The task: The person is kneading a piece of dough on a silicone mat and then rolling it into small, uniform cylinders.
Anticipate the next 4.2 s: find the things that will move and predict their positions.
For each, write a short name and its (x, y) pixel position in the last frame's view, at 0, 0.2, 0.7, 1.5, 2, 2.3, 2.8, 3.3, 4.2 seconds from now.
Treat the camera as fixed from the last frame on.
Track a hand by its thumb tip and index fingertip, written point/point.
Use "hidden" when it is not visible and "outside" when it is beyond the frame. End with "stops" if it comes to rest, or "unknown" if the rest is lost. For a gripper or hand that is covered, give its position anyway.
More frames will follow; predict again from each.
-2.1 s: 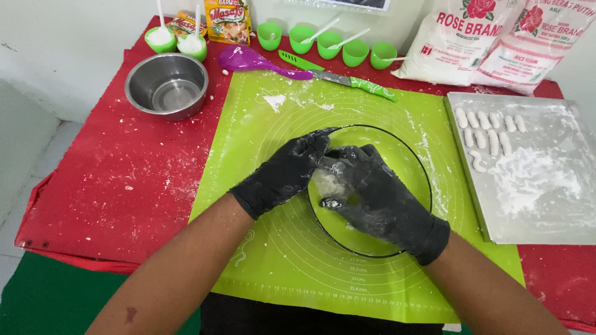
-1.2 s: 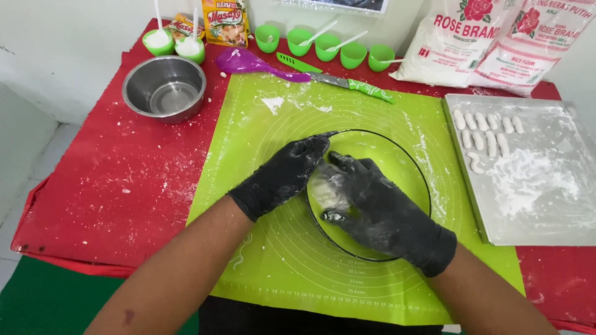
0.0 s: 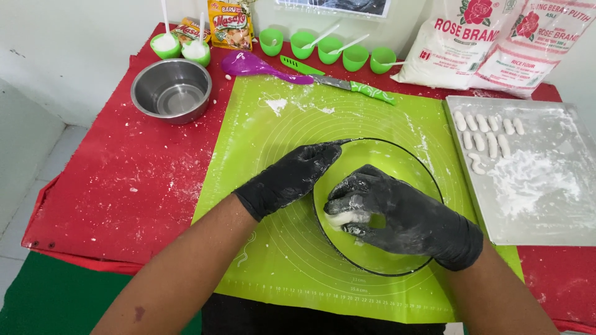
green bowl with black rim: (377, 207) (373, 204) (373, 205) (368, 211) (369, 207) (373, 207) (351, 168) (272, 122) (78, 148)
lump of white dough: (347, 217) (342, 212) (335, 202) (338, 216) (338, 210) (332, 205) (318, 165) (242, 130) (61, 165)
left hand: (338, 153)/(355, 144) (335, 150)/(350, 142) (337, 147)/(350, 142) (344, 149)/(355, 154) (340, 146)/(350, 148) (329, 152)/(338, 144) (297, 131)/(307, 113) (208, 101)/(216, 81) (9, 143)/(11, 121)
right hand: (349, 236)/(332, 217) (342, 236)/(329, 199) (324, 207)/(324, 189) (344, 231)/(316, 207) (338, 228)/(314, 201) (327, 216)/(314, 190) (404, 148)/(396, 137) (334, 112)/(326, 97) (209, 88)/(209, 94)

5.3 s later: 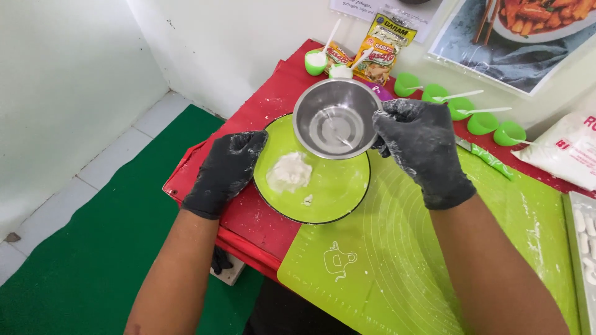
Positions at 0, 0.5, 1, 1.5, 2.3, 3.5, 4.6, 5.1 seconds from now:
stainless steel bowl: (337, 118) (325, 125) (322, 125) (310, 121) (320, 122) (315, 126) stops
left hand: (269, 134)/(272, 139) (261, 130)/(262, 110) (267, 135)/(270, 116) (259, 111)/(270, 101) (275, 106)/(278, 104) (278, 122)/(278, 116) stops
right hand: (373, 118)/(373, 123) (353, 119)/(357, 127) (353, 119)/(355, 124) (345, 125)/(342, 126) (352, 122)/(353, 118) (345, 130)/(349, 123) (346, 130)/(352, 134) (348, 130)/(353, 130)

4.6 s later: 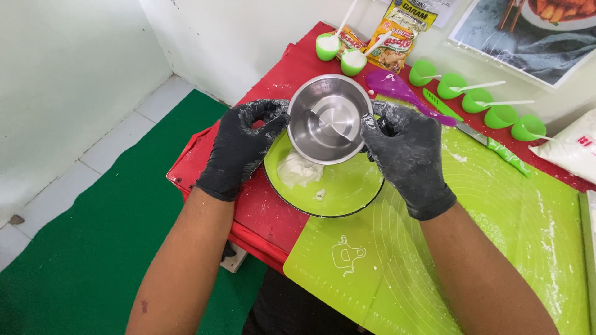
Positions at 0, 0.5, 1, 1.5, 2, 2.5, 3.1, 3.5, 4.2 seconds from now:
left hand: (288, 114)/(288, 105) (287, 115)/(289, 107) (287, 117)/(288, 108) (288, 114)/(288, 107) (287, 115)/(287, 107) (287, 116)/(287, 107) (286, 117)/(287, 107) (287, 114)/(287, 107) (284, 102)/(288, 97)

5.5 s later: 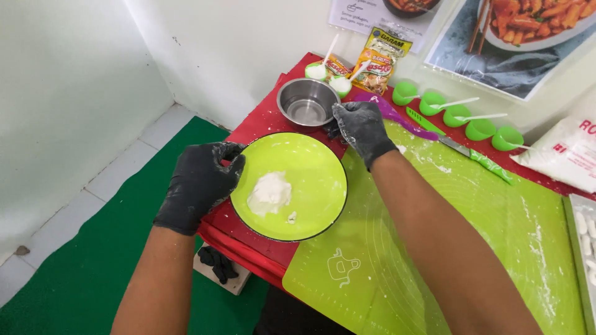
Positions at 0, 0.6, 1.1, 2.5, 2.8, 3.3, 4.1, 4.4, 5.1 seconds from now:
green bowl with black rim: (289, 186) (421, 200) (430, 219) (433, 250) (431, 249) (435, 252) (437, 249) (437, 250) (448, 256)
lump of white dough: (270, 193) (398, 202) (443, 226) (430, 262) (414, 260) (425, 260) (413, 253) (411, 253) (438, 287)
left hand: (240, 154)/(241, 148) (376, 145)/(371, 142) (386, 171)/(398, 157) (408, 198)/(421, 193) (411, 196)/(422, 189) (423, 197)/(425, 192) (424, 196)/(427, 195) (425, 196)/(426, 195) (429, 203)/(431, 203)
right hand: (328, 111)/(326, 112) (464, 190)/(456, 198) (521, 214)/(549, 184) (436, 287)/(419, 255) (418, 269)/(402, 250) (437, 282)/(422, 243) (432, 260)/(410, 240) (432, 255)/(410, 240) (431, 288)/(426, 286)

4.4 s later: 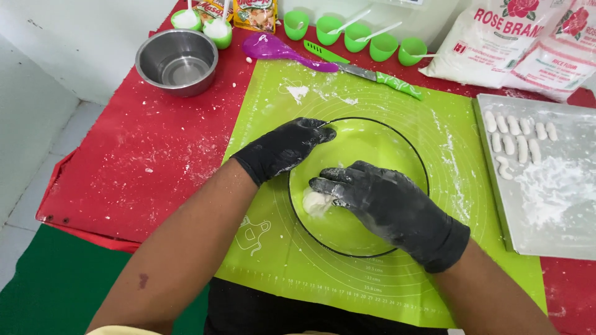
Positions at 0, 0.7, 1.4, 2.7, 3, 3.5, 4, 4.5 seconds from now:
green bowl with black rim: (359, 187) (367, 191) (367, 191) (367, 187) (368, 190) (373, 191) (361, 189) (360, 188)
lump of white dough: (319, 200) (340, 229) (339, 220) (343, 216) (352, 230) (371, 237) (356, 226) (356, 226)
left hand: (333, 135)/(339, 133) (337, 141)/(342, 140) (322, 144)/(340, 136) (321, 140)/(342, 133) (324, 142)/(342, 134) (340, 138)/(344, 143) (337, 136)/(328, 149) (335, 135)/(332, 145)
right hand: (338, 197)/(314, 187) (331, 232)/(325, 232) (343, 245)/(328, 197) (345, 243)/(328, 206) (360, 247)/(338, 220) (382, 255)/(363, 227) (367, 210)/(347, 188) (375, 201)/(353, 181)

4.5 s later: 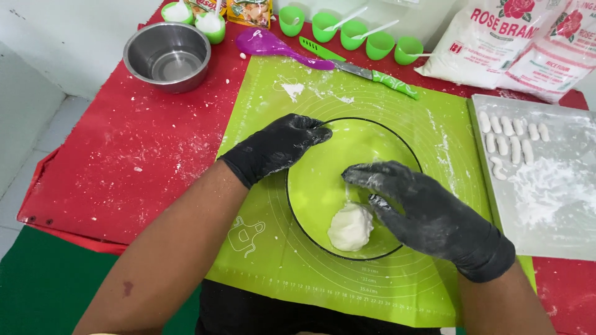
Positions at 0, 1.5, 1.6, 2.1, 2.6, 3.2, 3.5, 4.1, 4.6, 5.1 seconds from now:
lump of white dough: (351, 227) (324, 233) (331, 232) (321, 227) (317, 225) (321, 222) (330, 222) (314, 219) (326, 238) (347, 235)
right hand: (371, 202)/(349, 182) (336, 244)/(310, 221) (345, 251)/(318, 221) (336, 228)/(310, 207) (318, 231)/(300, 208) (319, 234)/(305, 205) (353, 238)/(334, 201) (327, 230)/(300, 199) (333, 251)/(309, 233) (359, 250)/(335, 226)

